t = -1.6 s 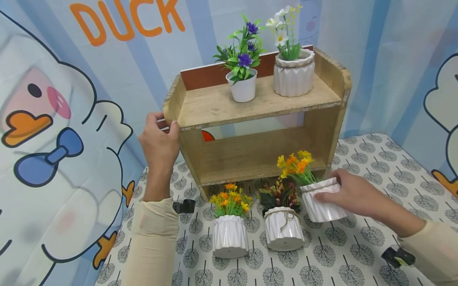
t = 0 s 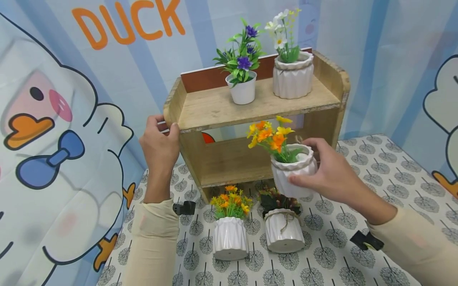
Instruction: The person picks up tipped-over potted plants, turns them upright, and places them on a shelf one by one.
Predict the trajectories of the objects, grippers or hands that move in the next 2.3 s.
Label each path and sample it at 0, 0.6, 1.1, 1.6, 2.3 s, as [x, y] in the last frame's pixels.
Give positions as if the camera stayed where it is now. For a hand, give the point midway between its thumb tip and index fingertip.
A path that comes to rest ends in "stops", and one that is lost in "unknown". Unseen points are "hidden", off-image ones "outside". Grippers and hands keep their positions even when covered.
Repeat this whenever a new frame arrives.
white pot with twine and orange-yellow flowers: [293, 167] [276, 154] [257, 140] [238, 124] [224, 114]
right hand: [289, 160] [273, 148] [257, 133] [240, 119] [227, 110]

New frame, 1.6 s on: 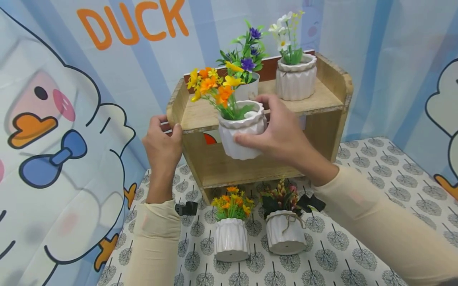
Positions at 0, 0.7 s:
white pot with twine and orange-yellow flowers: [241, 126] [228, 115]
right hand: [243, 120] [231, 111]

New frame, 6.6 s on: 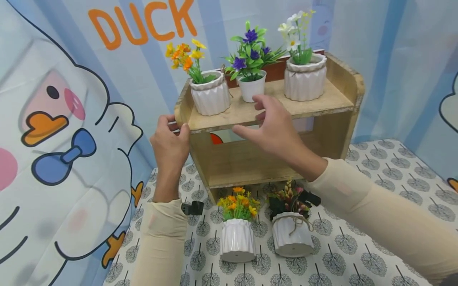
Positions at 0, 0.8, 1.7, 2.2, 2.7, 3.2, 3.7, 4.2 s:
right hand: [242, 115] [264, 139] [281, 170] [287, 188] [292, 209] [290, 216] [285, 223] [284, 221]

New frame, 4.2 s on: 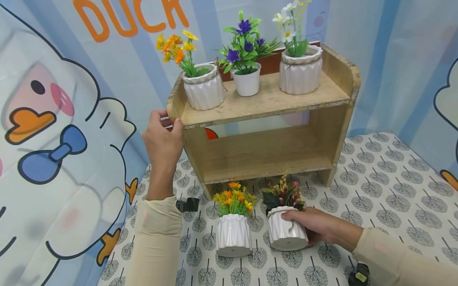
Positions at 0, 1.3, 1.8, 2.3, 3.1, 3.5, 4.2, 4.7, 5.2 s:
white pot with twine and dark pink roses: [286, 222] [289, 218] [289, 215] [289, 211] [292, 195] [293, 183] [292, 171] [292, 161] [291, 152]
right hand: [280, 216] [285, 211] [288, 208] [288, 201] [292, 184] [294, 173] [290, 162] [289, 155] [289, 147]

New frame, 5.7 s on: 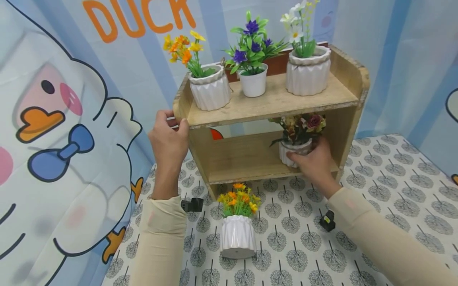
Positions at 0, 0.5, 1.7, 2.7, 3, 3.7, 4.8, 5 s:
right hand: [293, 143] [290, 141] [290, 141] [289, 158] [286, 164] [269, 187] [250, 221] [247, 223]

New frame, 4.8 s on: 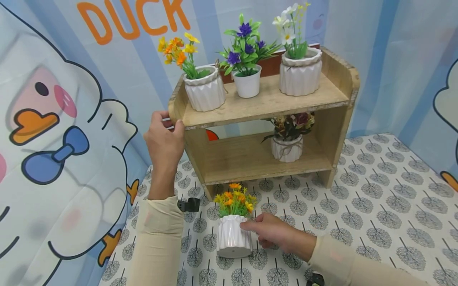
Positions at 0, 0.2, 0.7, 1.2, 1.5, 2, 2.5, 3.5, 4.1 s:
white ribbed pot with yellow-orange flowers: [234, 229] [234, 229] [234, 229] [234, 229] [234, 229] [235, 231] [237, 228] [237, 214] [239, 197]
right hand: [246, 220] [243, 223] [235, 228] [233, 228] [233, 228] [234, 231] [236, 227] [240, 211] [242, 195]

